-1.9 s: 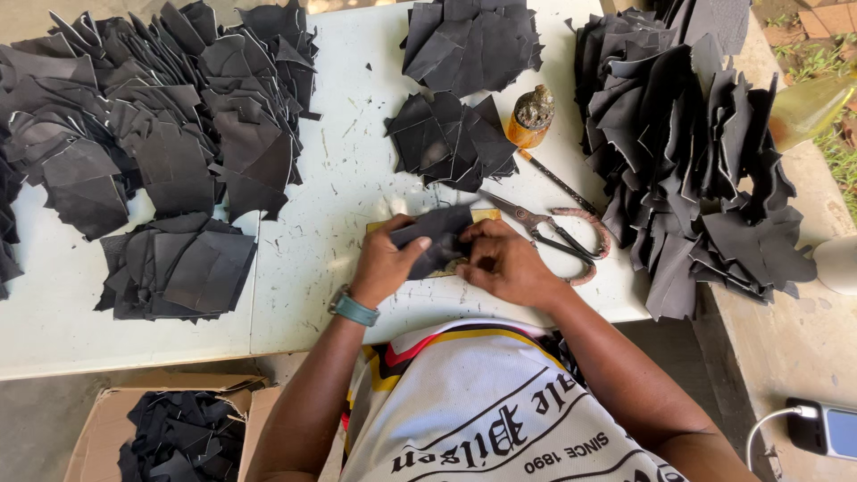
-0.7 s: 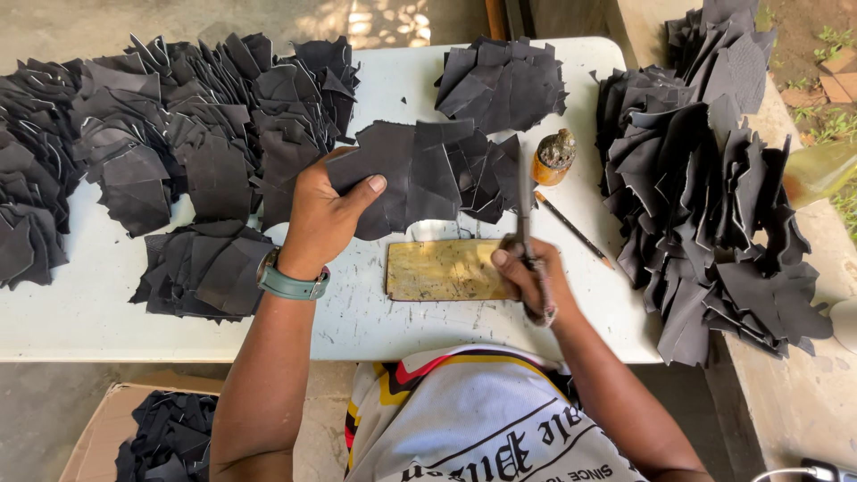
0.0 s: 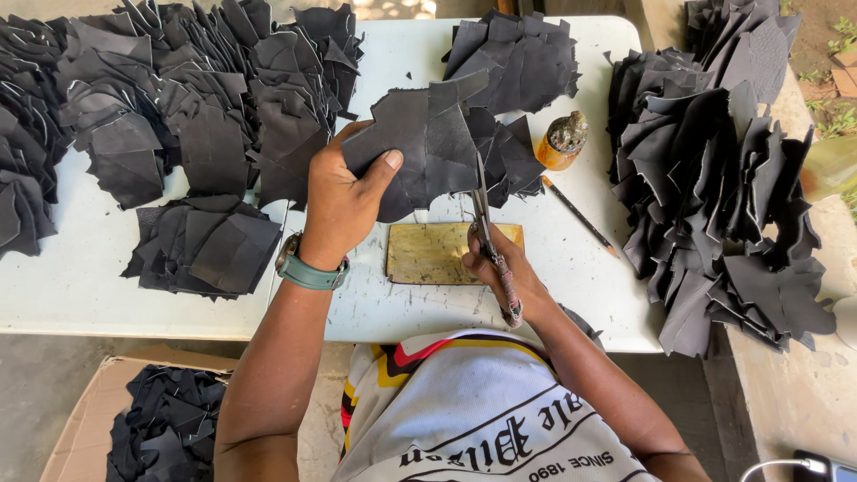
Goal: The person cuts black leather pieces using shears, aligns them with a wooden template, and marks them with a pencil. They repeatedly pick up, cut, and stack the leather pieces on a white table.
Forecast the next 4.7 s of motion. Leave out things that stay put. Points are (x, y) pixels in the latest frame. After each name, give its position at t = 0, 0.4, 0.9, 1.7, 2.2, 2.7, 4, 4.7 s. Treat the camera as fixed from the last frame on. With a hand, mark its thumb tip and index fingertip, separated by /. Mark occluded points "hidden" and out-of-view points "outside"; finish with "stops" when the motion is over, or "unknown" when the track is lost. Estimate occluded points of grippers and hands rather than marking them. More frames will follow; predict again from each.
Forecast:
metal shears with wrapped handles: (490, 241) (489, 240) (490, 233) (503, 231) (507, 232) (543, 210) (587, 230) (578, 223)
black leather patchwork piece: (418, 147) (421, 149) (431, 167) (450, 194) (453, 200) (448, 263) (520, 82) (520, 82)
thin black leather offcut strip: hidden hidden hidden hidden hidden (481, 188) (481, 188) (454, 196)
left hand: (399, 151)/(392, 130) (404, 153)/(394, 133) (413, 173)/(410, 154) (431, 198)/(432, 179) (439, 205)/(440, 190) (439, 259)/(448, 240) (479, 124)/(463, 94) (454, 207)/(454, 203)
right hand: (466, 261)/(478, 254) (473, 260)/(479, 261) (474, 260)/(479, 256) (476, 246)/(479, 247) (480, 243)/(482, 259) (517, 240)/(506, 252) (596, 266)/(616, 236) (548, 207)/(550, 194)

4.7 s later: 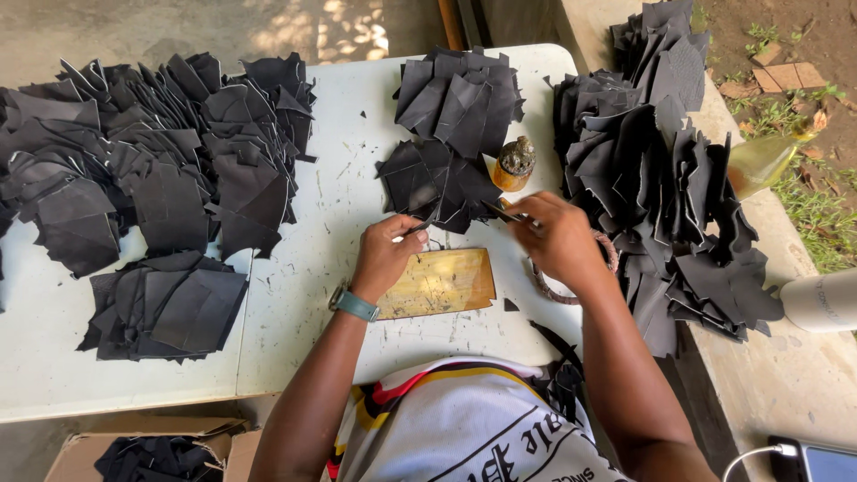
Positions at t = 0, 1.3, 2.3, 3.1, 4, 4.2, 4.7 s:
small angular black leather piece: hidden hidden (372, 158) (445, 242) (467, 314) (454, 305) (442, 283)
notched black leather piece: hidden hidden hidden (454, 225) (501, 292) (484, 280) (470, 245)
thin black leather offcut strip: (420, 226) (562, 266) (564, 301) (564, 301) (564, 301) (564, 301) hidden
left hand: (423, 236)/(423, 231) (444, 199)/(418, 173) (358, 170)/(356, 169) (433, 235)/(413, 204) (453, 303)/(460, 264) (442, 290)/(445, 259) (428, 267)/(425, 225)
right hand: (512, 226)/(512, 214) (579, 286)/(583, 276) (434, 244)/(431, 197) (477, 229)/(458, 237) unknown

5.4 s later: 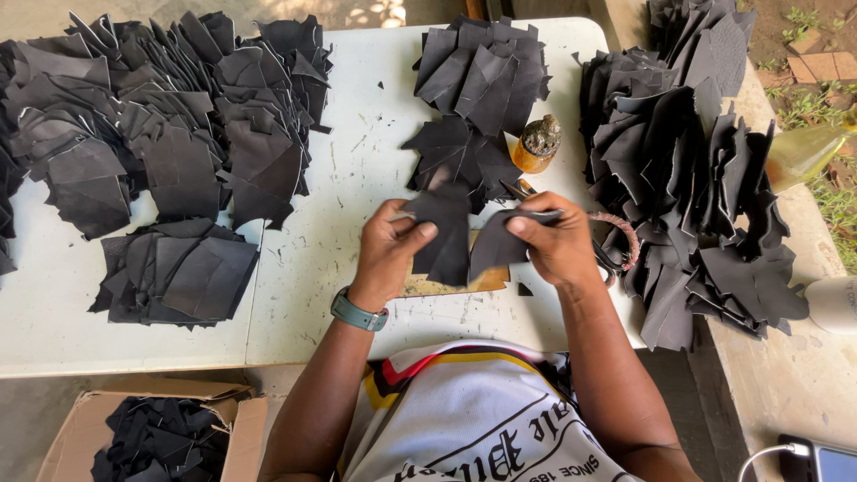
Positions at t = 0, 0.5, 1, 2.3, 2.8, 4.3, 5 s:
small angular black leather piece: (442, 234) (382, 207) (375, 228) (375, 228) (375, 228) (375, 228) (350, 230)
notched black leather piece: (501, 241) (560, 230) (470, 252) (474, 260) (474, 260) (475, 248) (510, 243)
yellow wooden template: (442, 278) (442, 278) (442, 278) (442, 278) (442, 278) (442, 278) (442, 255)
left hand: (428, 226)/(419, 208) (383, 214)/(367, 197) (455, 249)/(443, 219) (451, 241)/(447, 238) (455, 243)/(443, 228) (451, 219)/(446, 214) (340, 193)/(316, 178)
right hand: (514, 224)/(522, 212) (555, 214)/(565, 209) (489, 230)/(487, 213) (529, 265)/(522, 241) (492, 275)/(490, 239) (479, 241)/(479, 217) (509, 248)/(509, 228)

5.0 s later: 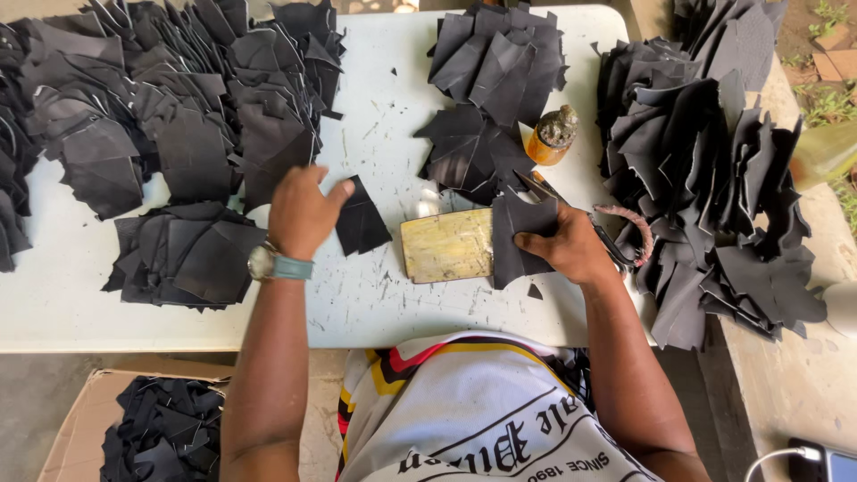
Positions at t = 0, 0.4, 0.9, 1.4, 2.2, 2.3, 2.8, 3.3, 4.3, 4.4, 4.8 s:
small angular black leather piece: (359, 218) (362, 202) (454, 217) (462, 219) (464, 224) (465, 224) (467, 227) (468, 226) (470, 225) (469, 227) (452, 248)
notched black leather piece: (520, 236) (524, 226) (522, 218) (525, 215) (526, 216) (526, 216) (526, 216) (527, 215) (530, 215) (531, 216) (499, 236)
yellow wooden template: (453, 245) (456, 231) (415, 233) (415, 234) (416, 236) (417, 237) (417, 239) (418, 237) (419, 238) (420, 235) (462, 264)
left hand: (350, 181)/(326, 165) (351, 192)/(342, 179) (444, 175)/(440, 175) (453, 180)/(448, 176) (466, 181)/(466, 171) (467, 182)/(468, 171) (469, 183)/(466, 175) (473, 181)/(469, 173) (462, 162)/(456, 158) (432, 160)/(431, 157) (411, 229)/(410, 219)
right hand: (518, 241)/(519, 221) (520, 231)/(520, 212) (517, 222)/(516, 200) (520, 220)/(518, 195) (522, 221)/(519, 197) (522, 220)/(520, 198) (522, 221)/(520, 198) (524, 220)/(522, 197) (528, 222)/(525, 196) (527, 223)/(523, 197) (504, 234)/(509, 197)

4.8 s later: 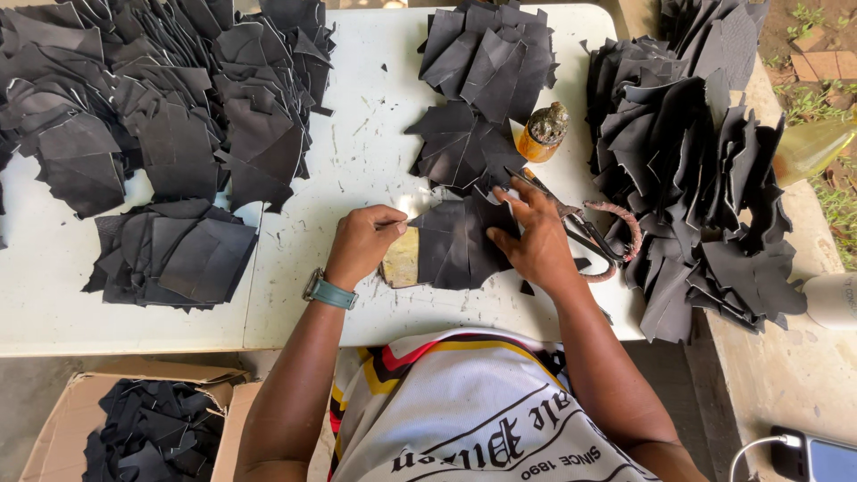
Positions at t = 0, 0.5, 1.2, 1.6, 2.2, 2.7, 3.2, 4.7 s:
small angular black leather piece: (443, 245) (458, 232) (473, 235) (469, 218) (470, 207) (456, 220) (459, 205) (470, 173)
notched black leather piece: (490, 233) (519, 217) (541, 231) (539, 212) (533, 207) (521, 223) (528, 203) (547, 172)
left hand: (402, 226)/(401, 216) (440, 229)/(462, 207) (494, 244)/(503, 216) (488, 230)/(491, 211) (485, 218)/(488, 196) (467, 238)/(473, 217) (476, 228)/(468, 199) (485, 224)/(484, 203)
right hand: (495, 230)/(500, 194) (534, 197)/(531, 185) (527, 243)/(518, 217) (507, 231)/(514, 198) (499, 231)/(507, 203) (504, 242)/(499, 210) (495, 228)/(500, 203) (519, 222)/(512, 212)

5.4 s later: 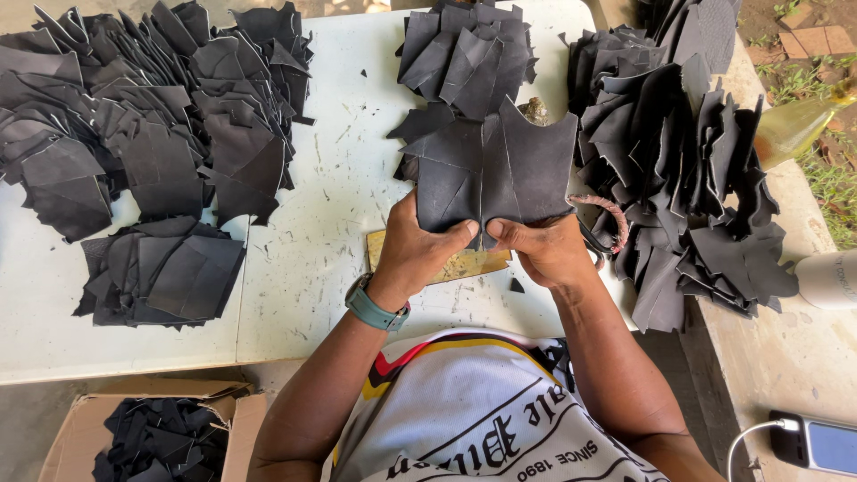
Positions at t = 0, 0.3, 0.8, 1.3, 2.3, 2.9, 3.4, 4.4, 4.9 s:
small angular black leather piece: (449, 174) (448, 173) (451, 166) (449, 176) (448, 177) (441, 179) (443, 176) (446, 212) (444, 247)
notched black leather piece: (528, 167) (526, 166) (528, 163) (521, 170) (520, 172) (510, 178) (512, 169) (517, 188) (509, 233)
left hand: (471, 223)/(463, 198) (470, 223)/(461, 197) (474, 221)/(466, 191) (468, 236)/(462, 186) (467, 235)/(461, 197) (459, 226)/(453, 210) (463, 225)/(464, 207) (420, 221)/(440, 171) (458, 230)/(467, 206)
right hand: (495, 228)/(499, 194) (494, 227)/(498, 196) (497, 228)/(497, 201) (498, 238)/(496, 230) (489, 241)/(488, 206) (479, 239)/(481, 215) (491, 222)/(480, 197) (493, 244)/(491, 219) (556, 221)/(537, 158)

